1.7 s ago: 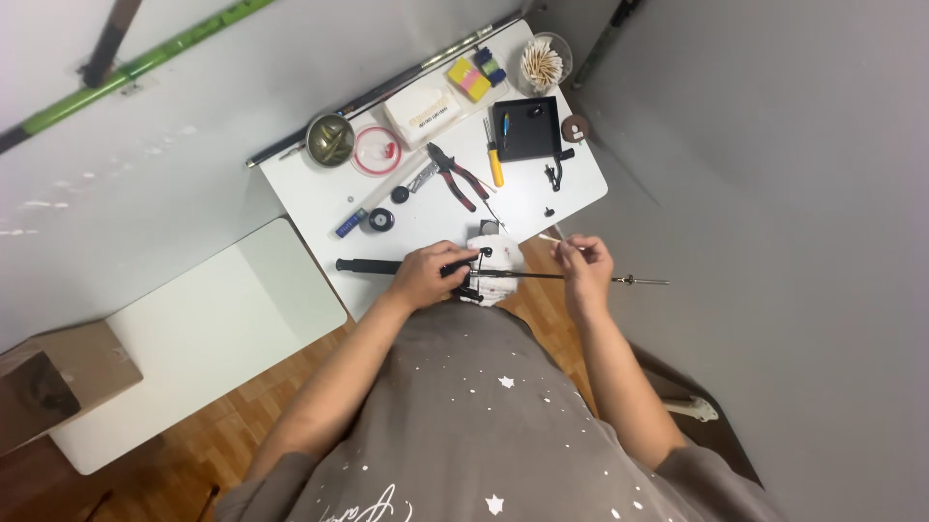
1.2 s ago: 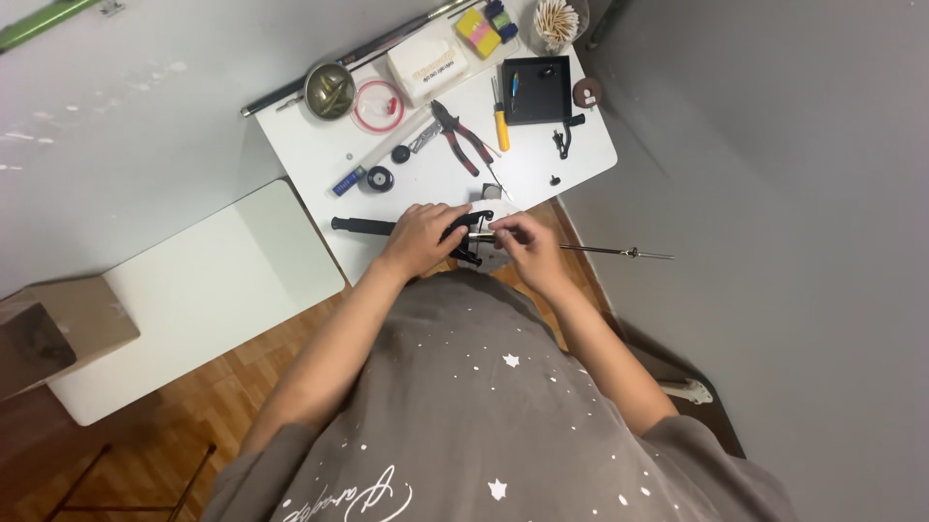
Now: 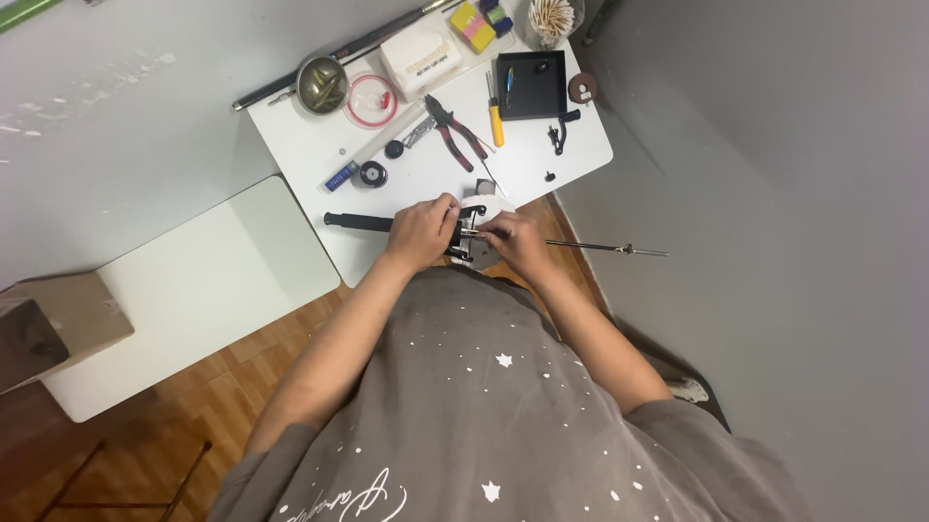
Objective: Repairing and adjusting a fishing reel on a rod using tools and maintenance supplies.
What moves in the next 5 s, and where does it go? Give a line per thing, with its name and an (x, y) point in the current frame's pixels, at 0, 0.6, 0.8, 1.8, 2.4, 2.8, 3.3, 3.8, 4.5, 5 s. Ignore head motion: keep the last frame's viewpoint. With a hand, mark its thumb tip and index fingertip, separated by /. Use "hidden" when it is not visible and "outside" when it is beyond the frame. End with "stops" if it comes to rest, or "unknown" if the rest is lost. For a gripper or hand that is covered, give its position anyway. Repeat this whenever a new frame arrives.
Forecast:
wooden cotton swab: (483, 232) (481, 251) (481, 250) (481, 230) (476, 233) stops
right hand: (480, 237)/(482, 229) (475, 251)/(476, 254) (478, 252)/(477, 256) (480, 231)/(481, 226) (481, 234)/(481, 227) (483, 238)/(480, 230) (482, 239)/(480, 234) (478, 242)/(479, 237) (484, 239)/(483, 233) (479, 239)/(480, 241)

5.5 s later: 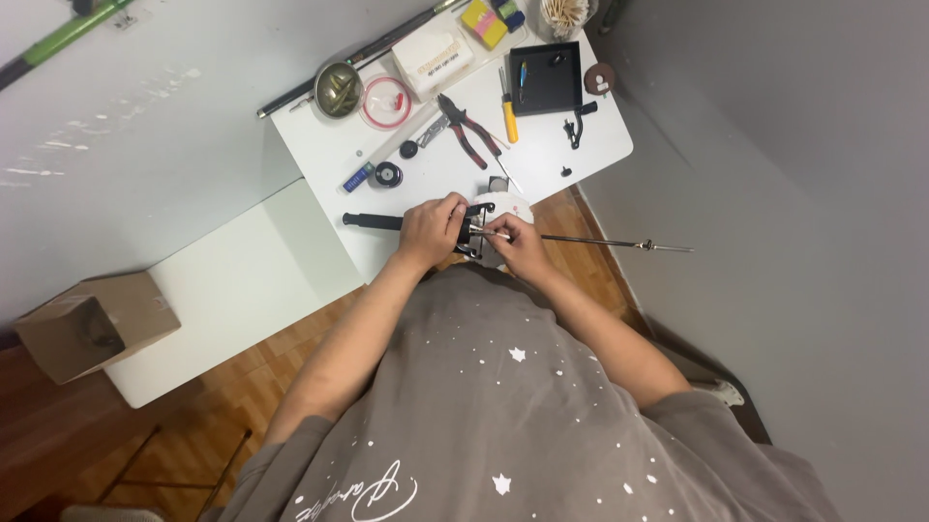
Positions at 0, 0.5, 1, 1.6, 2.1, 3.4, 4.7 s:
right hand: (488, 237)/(487, 234) (484, 239)/(488, 241) (483, 241)/(489, 244) (480, 242)/(490, 248) (482, 242)/(485, 246) (482, 246)/(485, 256) (480, 242)/(485, 246)

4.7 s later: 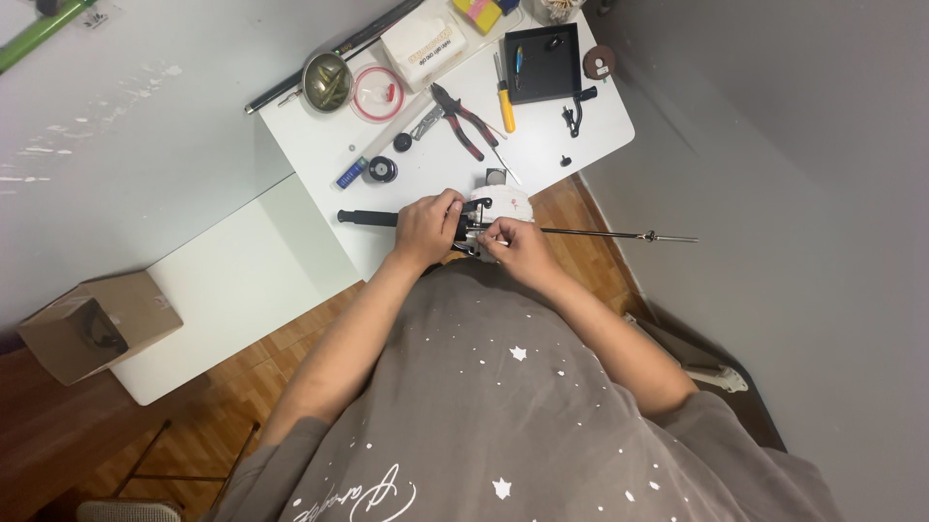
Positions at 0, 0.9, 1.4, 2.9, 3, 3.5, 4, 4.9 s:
wooden cotton swab: (486, 239) (490, 235) (488, 228) (490, 237) (488, 236) (485, 241) (485, 239) (490, 219)

